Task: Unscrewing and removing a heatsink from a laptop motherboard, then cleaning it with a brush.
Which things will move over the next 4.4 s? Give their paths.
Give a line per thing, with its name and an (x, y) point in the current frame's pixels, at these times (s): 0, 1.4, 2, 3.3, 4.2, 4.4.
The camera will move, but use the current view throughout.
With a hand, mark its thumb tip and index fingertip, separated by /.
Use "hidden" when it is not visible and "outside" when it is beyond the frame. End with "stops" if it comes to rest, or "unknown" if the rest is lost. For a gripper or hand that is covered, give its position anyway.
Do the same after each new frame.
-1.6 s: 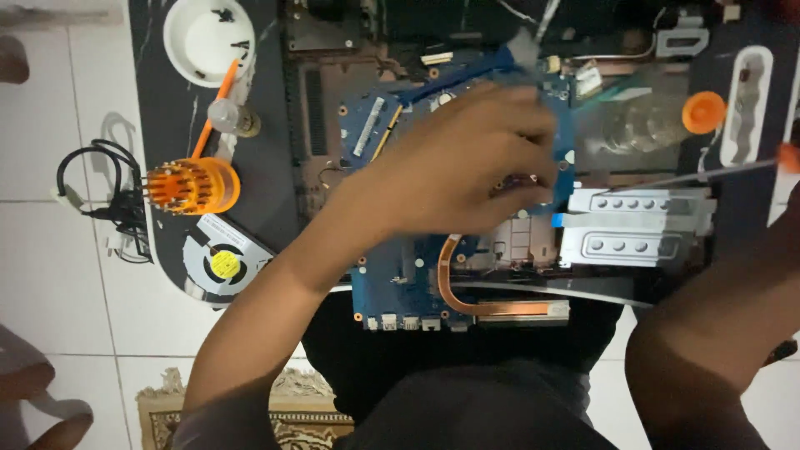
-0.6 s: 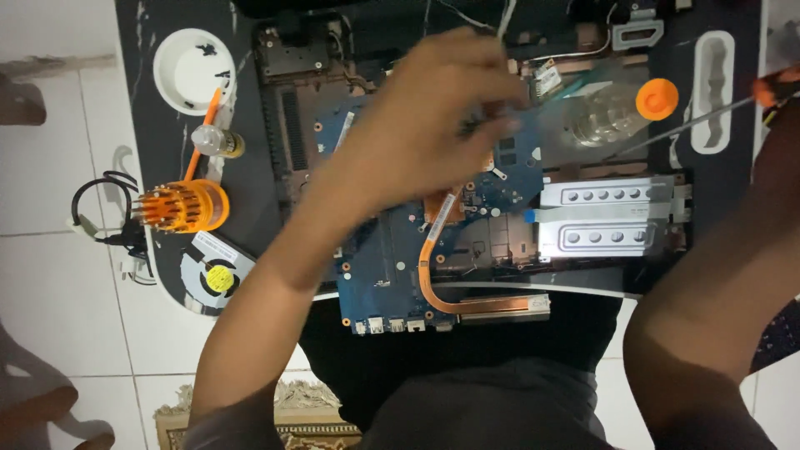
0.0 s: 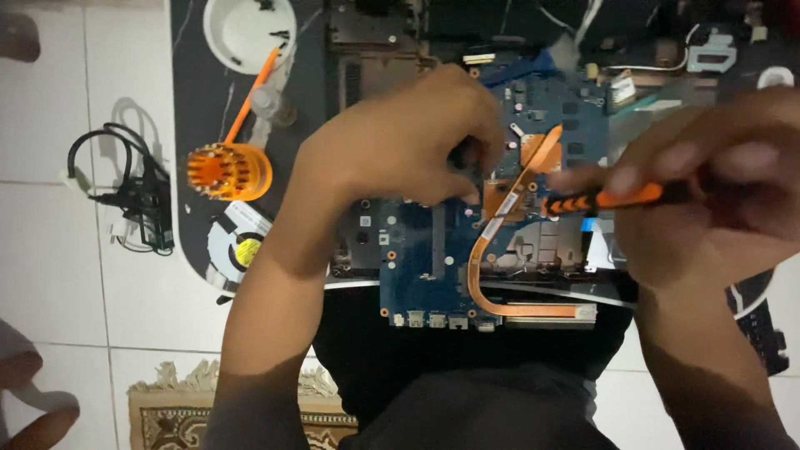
orange and black screwdriver: (600, 199) (506, 238) hidden (528, 240) (546, 236) (556, 241)
left hand: (459, 198)/(471, 171) (467, 156)/(467, 135) (466, 160)/(464, 138) (438, 204)/(482, 207) (441, 221)/(470, 216) (446, 226)/(474, 219)
right hand: (679, 174)/(734, 162) (514, 282)/(538, 263) (526, 293)/(533, 308) (594, 265)/(569, 269) (622, 282)/(631, 280) (602, 306)/(630, 295)

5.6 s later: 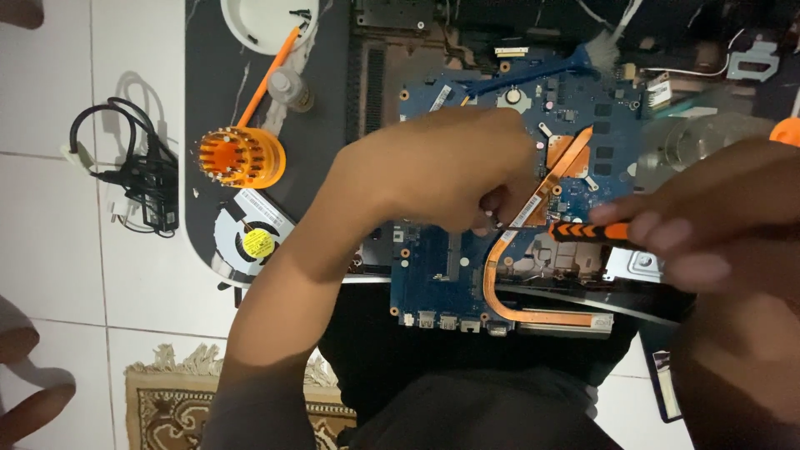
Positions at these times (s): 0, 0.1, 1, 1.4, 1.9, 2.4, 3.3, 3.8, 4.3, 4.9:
orange and black screwdriver: (588, 231) (584, 239) (582, 251) (582, 247) (657, 227) hidden hidden hidden hidden hidden
left hand: (472, 223)/(494, 221) (470, 223)/(491, 224) (475, 224)/(496, 221) (479, 223)/(499, 223) (495, 213)/(496, 215) (644, 153)/(654, 152) (568, 194)/(575, 180) (507, 280)/(500, 254) (521, 328)/(532, 295) (516, 323)/(528, 305)
right hand: (707, 226)/(645, 221) (675, 288)/(680, 284) (630, 288)/(673, 246) (649, 290)/(670, 293) (679, 250)/(650, 193) unknown

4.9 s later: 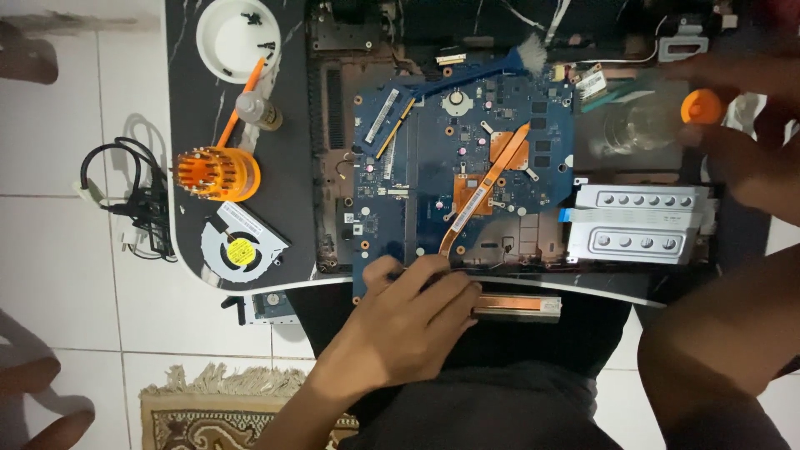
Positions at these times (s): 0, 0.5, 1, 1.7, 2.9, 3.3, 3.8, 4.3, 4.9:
orange and black screwdriver: hidden hidden (687, 32) (556, 116) (562, 160) (521, 153) (535, 158) (544, 162) (548, 161)
left hand: (472, 312)/(480, 294) (474, 319)/(482, 290) (442, 252)/(432, 217) (457, 215)/(453, 91) (458, 220)/(460, 48) (461, 218)/(459, 44) (460, 223)/(461, 50) (459, 216)/(464, 51) (459, 176)/(461, 52)

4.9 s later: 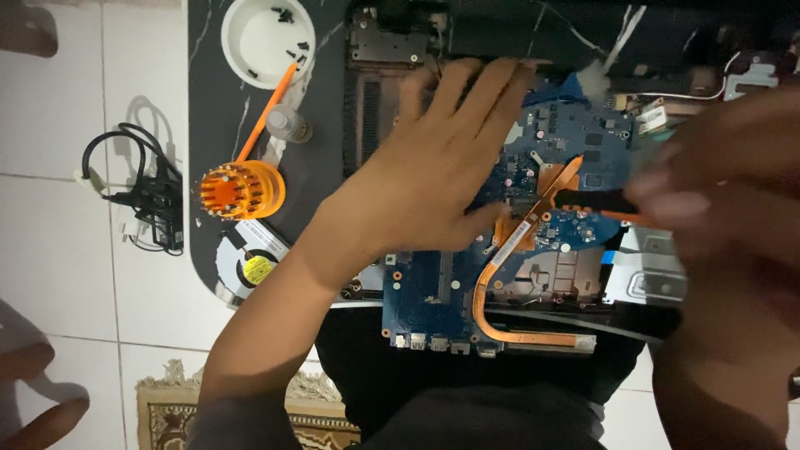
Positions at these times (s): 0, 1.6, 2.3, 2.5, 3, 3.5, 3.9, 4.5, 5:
orange and black screwdriver: (602, 204) (606, 202) (608, 198) (614, 194) (670, 175) hidden hidden hidden hidden
left hand: (497, 203)/(523, 74) (495, 204)/(524, 78) (492, 203)/(534, 75) (492, 206)/(532, 126) (523, 181)/(519, 183) (649, 183)/(651, 190) (672, 148)/(675, 147) (589, 168)/(614, 147) (595, 188)/(624, 159)
right hand: (654, 249)/(652, 230) (624, 263)/(649, 230) (651, 223)/(693, 193) (706, 234)/(711, 202) (738, 189)/(719, 159) (779, 173)/outside (777, 183)/(791, 118) (774, 165)/(786, 104) (768, 165)/(785, 110)

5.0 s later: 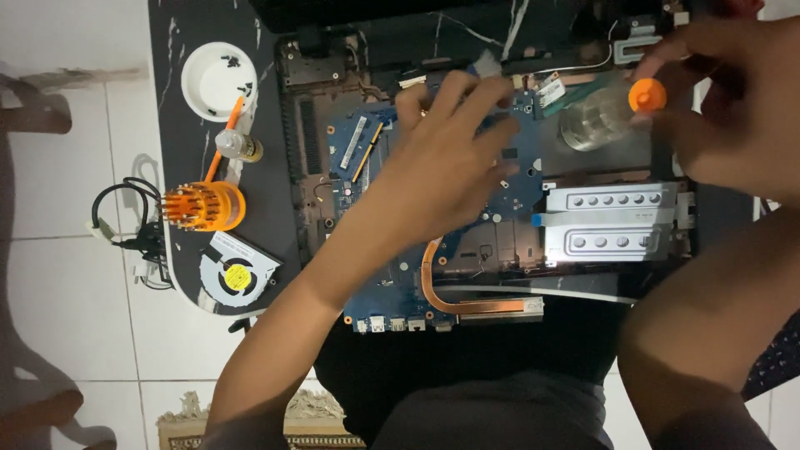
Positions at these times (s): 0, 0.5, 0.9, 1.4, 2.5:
copper heatsink with heat pipe: (431, 249) (431, 249) (431, 249) (444, 234) (444, 226)
left hand: (500, 166)/(509, 136) (506, 175)/(516, 127) (478, 301)/(468, 273) (499, 315)/(490, 298) (498, 334)/(495, 301)
right hand: (654, 121)/(645, 72) (649, 126)/(629, 90) (641, 121)/(636, 53) (675, 74)/(655, 69) (625, 80)/(619, 31)

